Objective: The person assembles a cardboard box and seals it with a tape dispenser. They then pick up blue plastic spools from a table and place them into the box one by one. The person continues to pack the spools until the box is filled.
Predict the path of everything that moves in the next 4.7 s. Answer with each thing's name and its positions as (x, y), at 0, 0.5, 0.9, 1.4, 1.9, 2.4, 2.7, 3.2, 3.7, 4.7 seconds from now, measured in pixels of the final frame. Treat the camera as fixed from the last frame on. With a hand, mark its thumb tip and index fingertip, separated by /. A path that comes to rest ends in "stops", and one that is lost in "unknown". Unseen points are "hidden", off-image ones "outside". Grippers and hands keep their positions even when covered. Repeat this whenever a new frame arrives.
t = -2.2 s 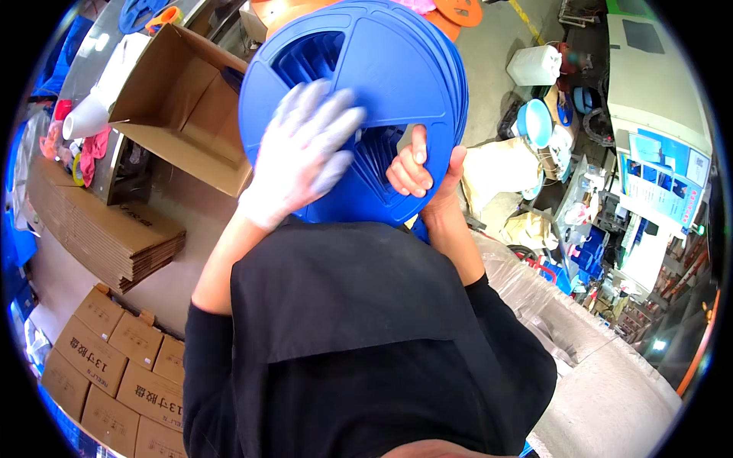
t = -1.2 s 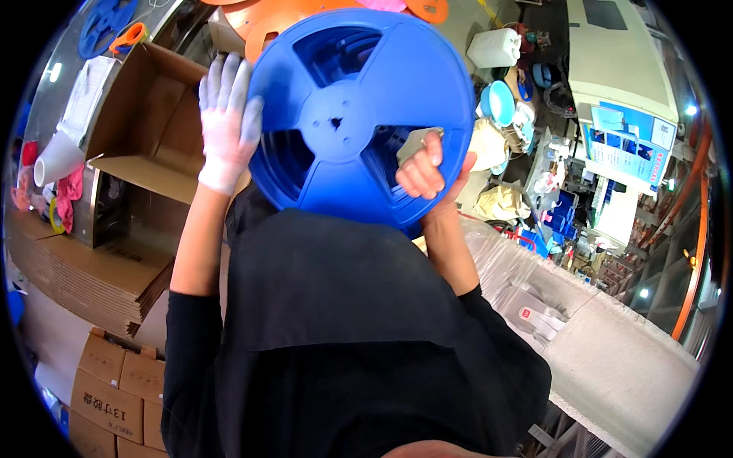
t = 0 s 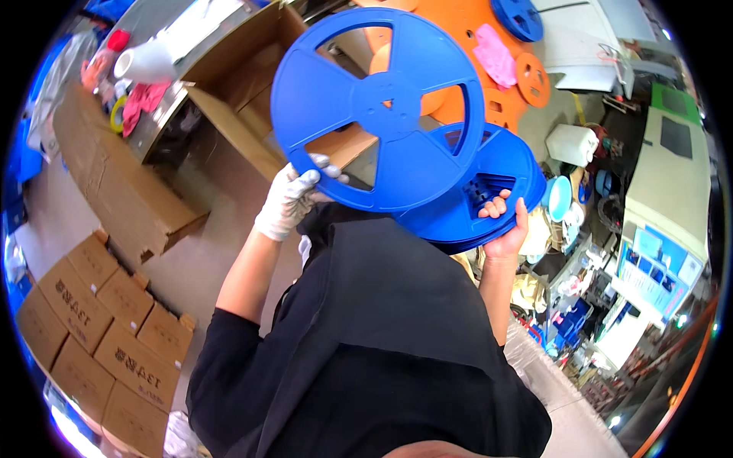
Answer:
stack of blue plastic spools: (467, 185) (459, 183) (464, 179) (461, 182) (455, 167) (455, 165) (457, 168) (450, 153) (435, 135) (432, 226)
blue plastic spool: (384, 106) (297, 115) (314, 112) (259, 88) (136, 136) (244, 115) (281, 115) (319, 88) (319, 88) (292, 118)
left hand: (316, 173)/(324, 159) (276, 170)/(282, 162) (310, 125)/(310, 124) (240, 148)/(244, 141) (236, 177)/(244, 163) (235, 188)/(241, 175) (289, 133)/(288, 129) (315, 120)/(305, 97) (335, 163)/(361, 149) (275, 141)/(268, 160)
right hand: (522, 199)/(505, 192) (517, 195)/(501, 186) (511, 211)/(503, 201) (519, 217)/(512, 209) (525, 205)/(515, 195) (522, 201)/(511, 190) (518, 199)/(509, 190) (527, 212)/(514, 202) (533, 191)/(518, 182) (486, 229)/(473, 228)

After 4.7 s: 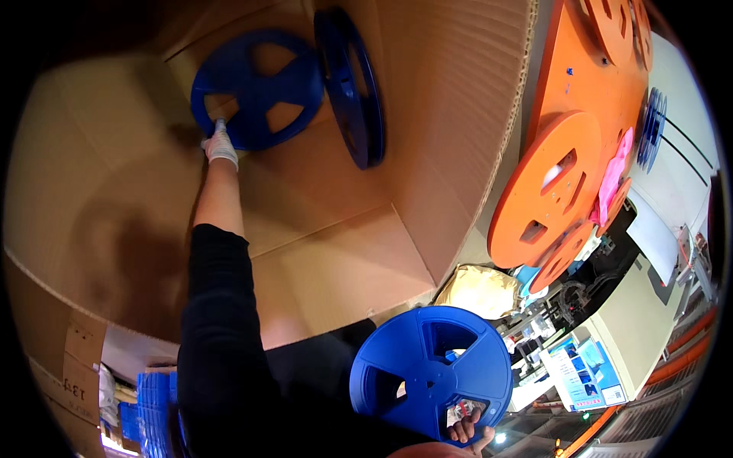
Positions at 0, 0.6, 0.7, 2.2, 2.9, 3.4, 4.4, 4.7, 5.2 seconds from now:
stack of blue plastic spools: (432, 376) (431, 368) (430, 365) (452, 371) (456, 375) (447, 372) (494, 419) (533, 447) outside
blue plastic spool: (258, 89) (250, 94) (251, 93) outside outside (292, 154) (465, 374) stops
blue plastic spool: hidden hidden hidden outside outside (317, 140) (521, 295) (521, 295) hidden
blue plastic spool: hidden hidden hidden hidden hidden hidden (488, 419) (532, 447) outside
left hand: (218, 121)/(203, 145) (222, 122)/(200, 141) (222, 122)/(200, 143) (159, 424)/(162, 404) (152, 397)/(142, 335) (318, 140)/(297, 109) (311, 191)/(306, 141) (274, 429)/(266, 401) outside
right hand: (494, 423)/(481, 414) (486, 419)/(472, 408) (486, 417)/(472, 406) (493, 405)/(484, 395) (497, 407)/(489, 397) (482, 409)/(471, 397) (519, 457)/(509, 450) outside outside

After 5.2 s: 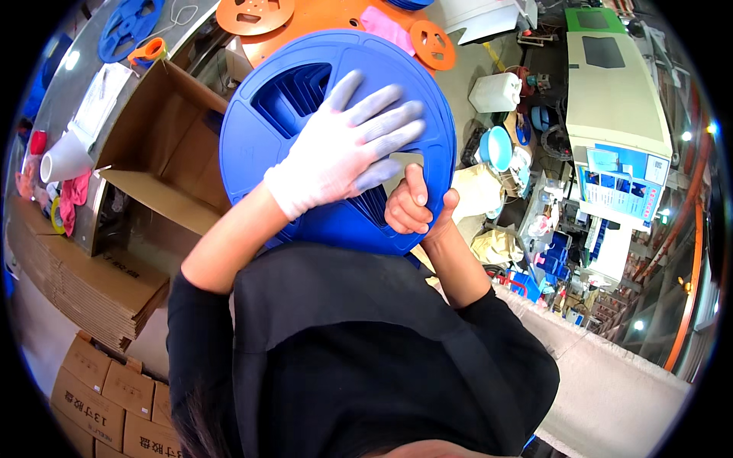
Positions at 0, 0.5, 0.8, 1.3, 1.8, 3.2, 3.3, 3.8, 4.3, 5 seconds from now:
stack of blue plastic spools: (338, 142) (347, 145) (342, 147) (340, 150) (333, 141) (324, 143) (325, 147) (309, 141) (346, 156) (359, 160)
blue plastic spool: (330, 142) (338, 145) (325, 149) (323, 152) (316, 136) (255, 136) (240, 134) (170, 151) (161, 162) (202, 185)
left hand: (384, 163)/(412, 126) (404, 166)/(436, 133) (388, 208)/(410, 168) (385, 178)/(409, 188) (346, 142)/(371, 101) (255, 161)/(244, 126) (236, 161)/(242, 130) (190, 167)/(206, 183) (174, 184)/(188, 196) (198, 185)/(218, 180)
right hand: (457, 197)/(426, 198) (465, 216)/(431, 216) (465, 222)/(429, 222) (460, 223)/(426, 223) (420, 212)/(389, 212) (352, 185)/(331, 166) (357, 183)/(337, 167) (357, 184)/(341, 171) (404, 163)/(388, 152) (415, 163)/(402, 153)

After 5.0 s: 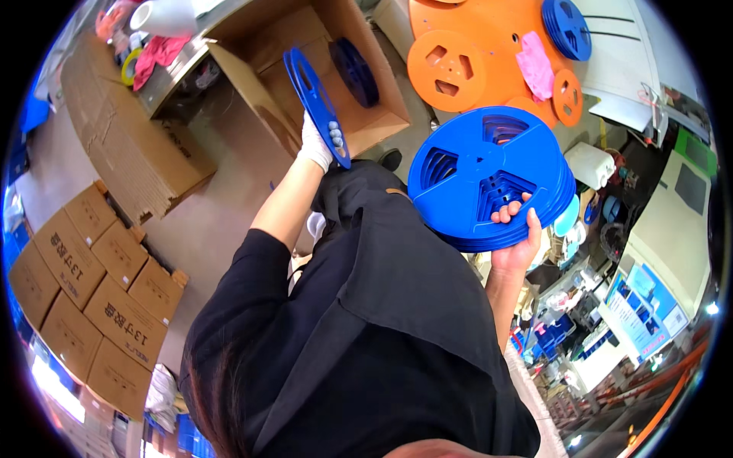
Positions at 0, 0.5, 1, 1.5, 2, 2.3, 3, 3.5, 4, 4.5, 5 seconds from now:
stack of blue plastic spools: (490, 176) (502, 173) (520, 149) (512, 139) (523, 180) (515, 193) (489, 182) (492, 183) (507, 153) (506, 158) (517, 173)
blue plastic spool: (317, 106) (349, 72) (349, 72) (349, 72) (349, 72) (349, 72) hidden hidden hidden hidden hidden
blue plastic spool: (481, 164) (492, 163) (523, 145) (512, 128) (446, 98) (428, 105) (321, 102) (325, 88) (325, 88) (325, 88) hidden
blue plastic spool: hidden hidden hidden hidden hidden hidden (483, 172) (487, 171) (518, 155) (528, 169) (466, 113)
left hand: (309, 103)/(332, 109) (313, 94)/(325, 100) (307, 90)/(312, 79) (390, 148)/(412, 133) (368, 159)/(380, 142) (344, 157)/(352, 142) (302, 137)/(305, 128) (305, 131)/(287, 127) (383, 145)/(417, 136) (381, 152)/(412, 146) (365, 160)/(375, 145)
right hand: (533, 210)/(526, 194) (559, 235)/(540, 215) (588, 249)/(571, 233) (591, 232)/(573, 214) (575, 209)/(549, 182) (561, 217)/(541, 200) (545, 199)/(528, 187) (547, 209)/(529, 197) (581, 249)/(563, 232) (580, 243)/(560, 220) (573, 195)/(541, 172)

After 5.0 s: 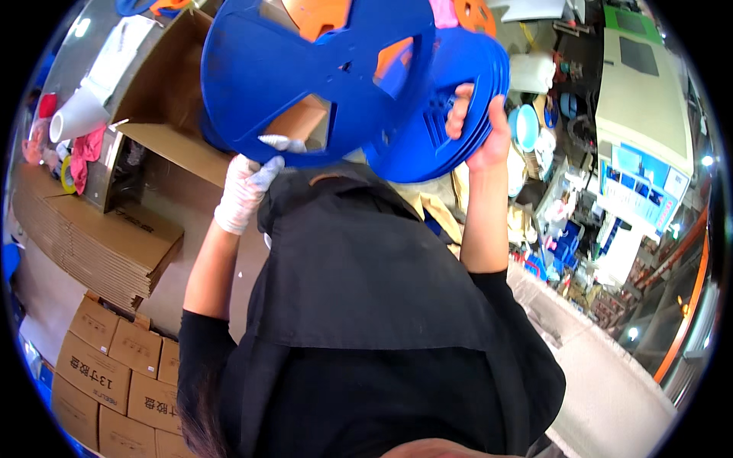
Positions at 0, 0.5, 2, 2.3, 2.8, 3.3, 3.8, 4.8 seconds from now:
stack of blue plastic spools: (438, 103) (421, 129) (387, 91) (383, 84) (408, 93) (419, 113) (407, 115) (373, 82)
blue plastic spool: (330, 69) (278, 76) (223, 116) (223, 116) (223, 116) (223, 116) hidden hidden
blue plastic spool: hidden hidden (383, 87) (379, 78) (309, 65) (281, 88) (239, 124) (223, 115)
blue plastic spool: hidden hidden hidden hidden hidden (409, 107) (397, 111) (370, 78)
left hand: (283, 161)/(286, 142) (260, 174)/(260, 156) (280, 138)/(299, 120) (285, 140)/(304, 116) (272, 155)/(279, 137) (258, 169)/(261, 155) (247, 155)/(247, 147) (280, 143)/(299, 119)
right hand: (506, 98)/(461, 91) (472, 110)/(451, 107) (498, 127)/(473, 102) (495, 116)/(471, 92) (490, 92)/(456, 78) (476, 107)/(451, 102) (463, 115)/(442, 110) (489, 108)/(459, 92)

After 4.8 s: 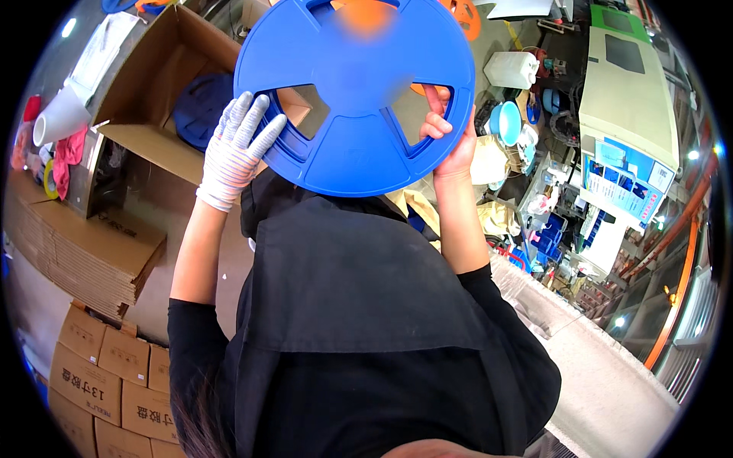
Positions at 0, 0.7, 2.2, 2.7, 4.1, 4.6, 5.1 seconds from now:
stack of blue plastic spools: (357, 78) (354, 78) (400, 87) (400, 93) (342, 96) (354, 91) (290, 70)
blue plastic spool: (355, 73) (346, 74) (232, 100) (218, 110) (210, 131) stops
left hand: (263, 141)/(282, 116) (257, 143)/(272, 119) (228, 177)/(228, 162) (225, 169)/(223, 157) (327, 113)/(321, 105) (184, 161)/(173, 161) (277, 120)/(256, 82)
right hand: (475, 104)/(445, 88) (490, 95)/(450, 75) (481, 96)/(451, 87) (486, 106)/(451, 98) (475, 122)/(439, 145) (490, 122)/(458, 138) (420, 111)/(336, 100)

